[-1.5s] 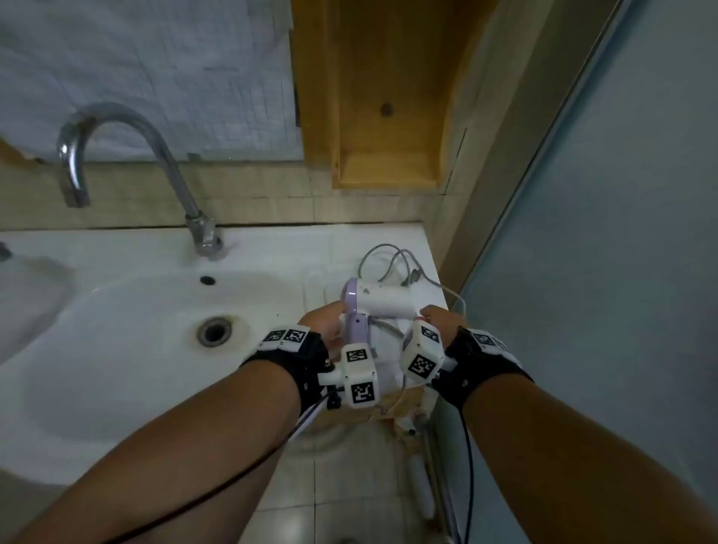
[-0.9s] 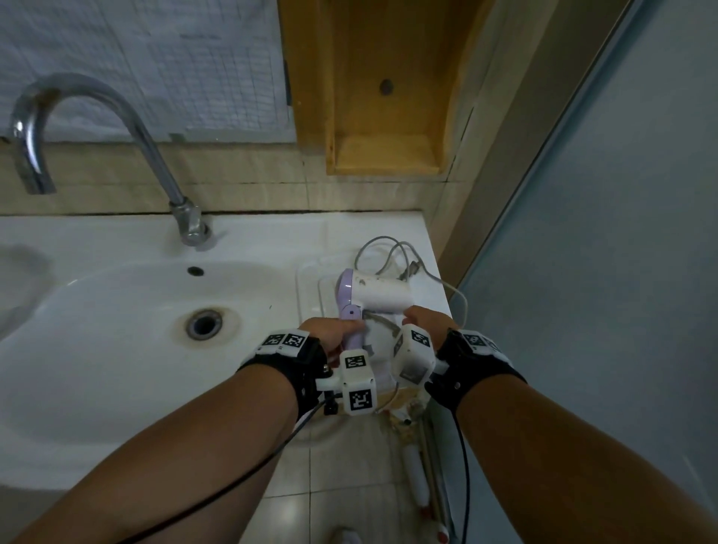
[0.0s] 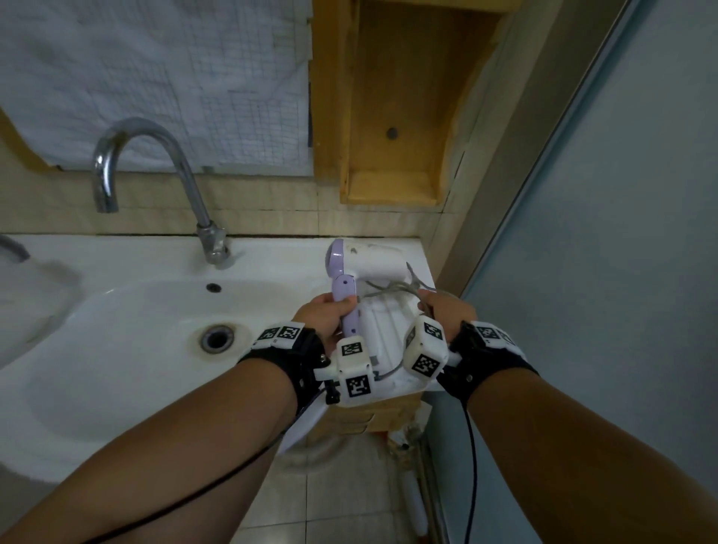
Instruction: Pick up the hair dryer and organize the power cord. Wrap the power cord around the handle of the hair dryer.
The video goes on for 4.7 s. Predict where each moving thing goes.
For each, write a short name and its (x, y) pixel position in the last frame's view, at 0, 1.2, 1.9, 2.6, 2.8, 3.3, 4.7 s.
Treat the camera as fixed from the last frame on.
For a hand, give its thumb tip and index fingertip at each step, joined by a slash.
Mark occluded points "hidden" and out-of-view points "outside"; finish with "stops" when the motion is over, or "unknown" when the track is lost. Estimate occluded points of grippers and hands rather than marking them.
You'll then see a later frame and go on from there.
white and purple hair dryer: (353, 270) (139, 149) hidden hidden hidden hidden hidden
gray power cord: (404, 288) (246, 223) outside outside outside outside hidden
left hand: (354, 298)/(348, 300) (152, 224)/(166, 210) unknown
right hand: (419, 291)/(417, 295) (306, 171)/(296, 148) unknown

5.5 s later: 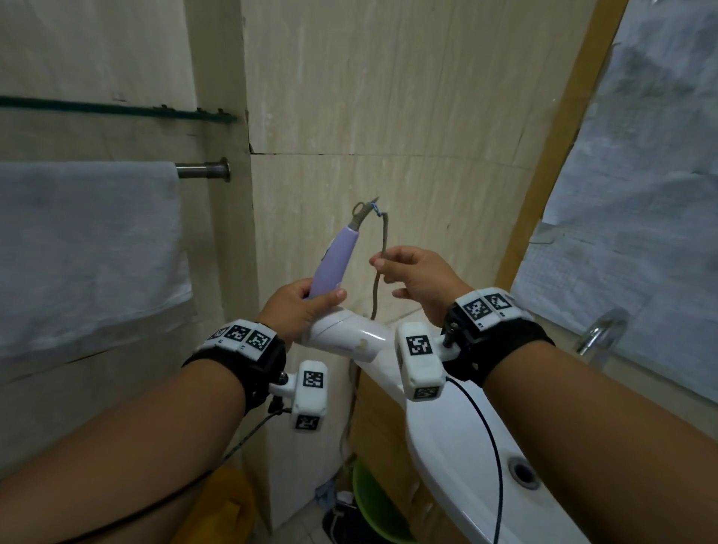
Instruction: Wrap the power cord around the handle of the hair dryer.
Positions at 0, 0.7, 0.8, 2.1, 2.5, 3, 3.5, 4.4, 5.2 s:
white and purple hair dryer: (332, 298) (344, 303) (343, 304) (334, 294) (336, 301) (334, 303) (341, 311) (324, 275) (344, 301)
gray power cord: (380, 266) (378, 259) (377, 260) (397, 346) (367, 321) (401, 345) (394, 349) (409, 342) (420, 276)
left hand: (349, 290)/(339, 293) (358, 294)/(359, 301) (356, 296)/(356, 301) (359, 284)/(348, 292) (354, 302)/(337, 290) (348, 317)/(334, 294) (345, 324)/(339, 297) (315, 281)/(318, 258) (337, 306)/(351, 281)
right hand: (373, 259)/(370, 257) (365, 270)/(363, 268) (364, 274)/(362, 271) (360, 293)/(361, 323) (364, 321)/(364, 323) (367, 315)/(363, 318) (362, 317)/(351, 314) (378, 317)/(378, 323) (367, 223)/(363, 226)

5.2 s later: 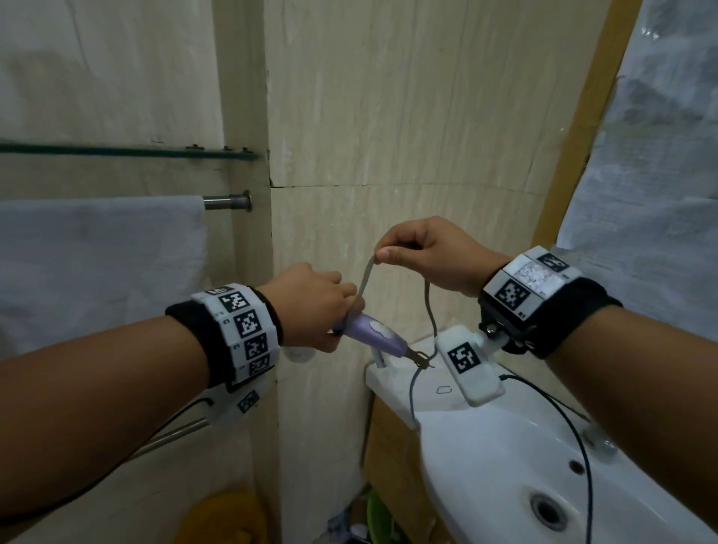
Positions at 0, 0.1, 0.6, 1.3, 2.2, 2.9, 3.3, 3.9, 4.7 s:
white and purple hair dryer: (356, 326) (357, 323) (356, 311) (350, 283) (333, 249) (340, 286) (338, 308) (349, 321) (355, 298)
gray power cord: (427, 303) (423, 297) (453, 307) (374, 335) (376, 311) (417, 347) (434, 358) (431, 322) (415, 354)
left hand: (348, 332)/(362, 306) (358, 336)/(370, 304) (350, 332)/(380, 276) (354, 306)/(369, 258) (342, 272)/(344, 224) (342, 296)/(349, 274) (336, 320)/(351, 297) (340, 332)/(360, 307) (364, 317)/(386, 274)
right hand: (377, 253)/(372, 256) (373, 247)/(369, 251) (403, 261)/(404, 275) (404, 306)/(389, 292) (363, 307)/(357, 297) (360, 293)/(355, 298) (379, 328)/(371, 326) (388, 279)/(382, 280) (407, 317)/(386, 307)

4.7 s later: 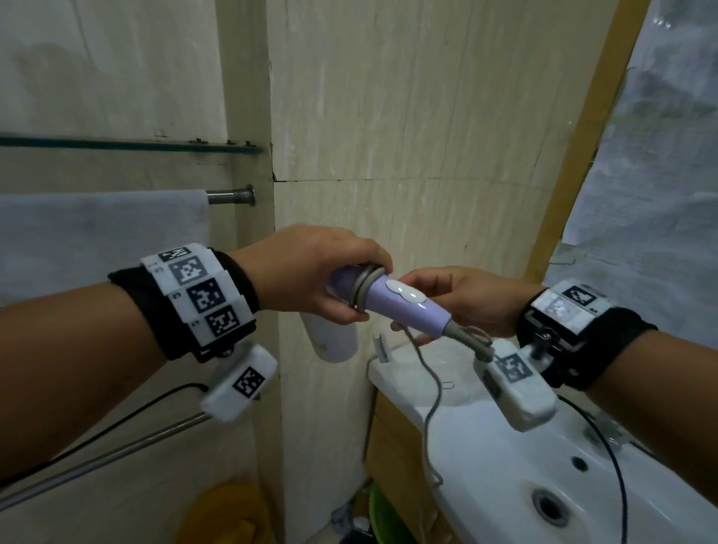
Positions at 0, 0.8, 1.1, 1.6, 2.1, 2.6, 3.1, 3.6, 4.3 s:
white and purple hair dryer: (357, 292) (351, 243) (343, 240) (343, 269) (357, 304) (358, 324) (355, 322) (357, 273) (340, 239)
gray power cord: (416, 349) (389, 310) (382, 306) (425, 364) (466, 347) (418, 333) (409, 374) (400, 335) (384, 309)
left hand: (366, 311)/(388, 268) (372, 264)/(364, 221) (361, 259)/(359, 215) (349, 282)/(357, 251) (349, 330)/(370, 289) (359, 342)/(377, 307) (360, 337)/(392, 298) (379, 291)/(396, 245) (363, 251)/(365, 211)
right hand: (409, 312)/(388, 302) (376, 320)/(375, 299) (366, 308)/(357, 285) (365, 294)/(349, 292) (378, 299)/(390, 289) (392, 309)/(398, 300) (395, 315)/(392, 305) (400, 334)/(383, 320) (394, 307)/(381, 321)

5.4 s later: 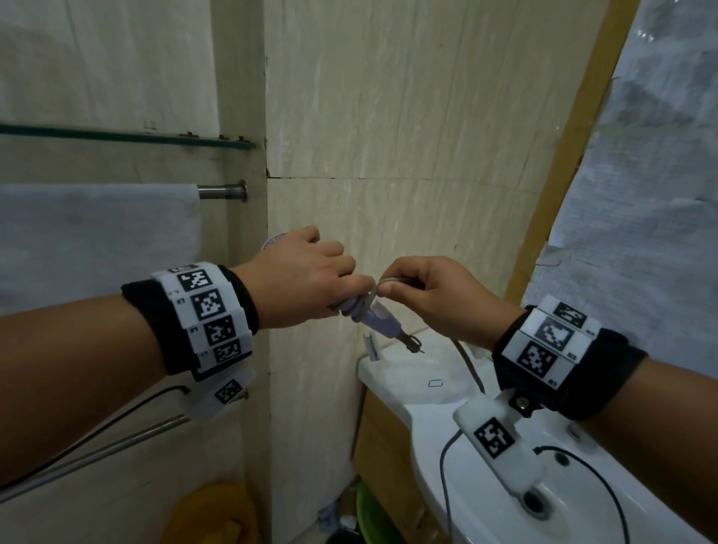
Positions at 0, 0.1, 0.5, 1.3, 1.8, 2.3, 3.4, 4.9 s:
white and purple hair dryer: (356, 307) (358, 309) (363, 321) (351, 267) (349, 238) (321, 247) (347, 346) (342, 268)
gray power cord: (459, 351) (461, 350) (450, 339) (385, 313) (380, 304) (386, 302) (378, 331) (383, 294)
left hand: (342, 303)/(359, 282) (343, 305)/(361, 283) (351, 315)/(383, 285) (363, 281)/(377, 239) (368, 256)/(373, 204) (326, 264)/(335, 224) (324, 347)/(356, 323) (367, 288)/(375, 225)
right hand: (379, 283)/(378, 290) (379, 283)/(381, 289) (381, 292)/(395, 287) (414, 295)/(398, 306) (376, 329)/(366, 310) (384, 321)/(379, 323) (377, 330)/(376, 329) (379, 325)/(377, 305)

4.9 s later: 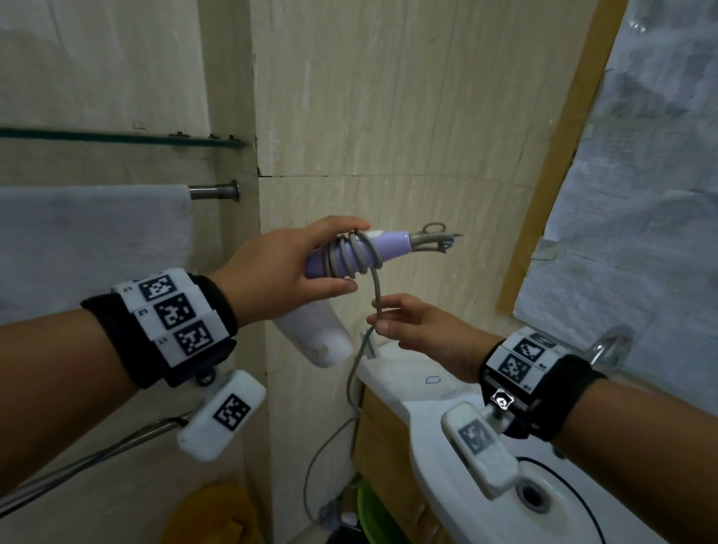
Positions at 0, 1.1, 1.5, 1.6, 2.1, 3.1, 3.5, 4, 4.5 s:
white and purple hair dryer: (332, 267) (343, 301) (343, 320) (344, 324) (350, 334) (331, 262) (337, 268) (346, 300) (353, 328)
gray power cord: (376, 292) (363, 312) (376, 313) (377, 314) (424, 344) (380, 270) (362, 278) (362, 305) (375, 322)
left hand: (358, 287)/(366, 223) (347, 306)/(368, 264) (335, 329)/(362, 292) (332, 332)/(364, 297) (344, 335)/(387, 292) (359, 266)/(356, 206) (360, 269)/(356, 217) (356, 302)/(379, 258) (349, 348)/(368, 292)
right hand: (372, 323)/(370, 303) (374, 318)/(356, 307) (382, 312)/(383, 306) (386, 309)/(386, 301) (399, 314)/(398, 307) (390, 312)/(384, 296) (372, 313)/(364, 296) (371, 311)/(356, 306) (374, 315)/(384, 309)

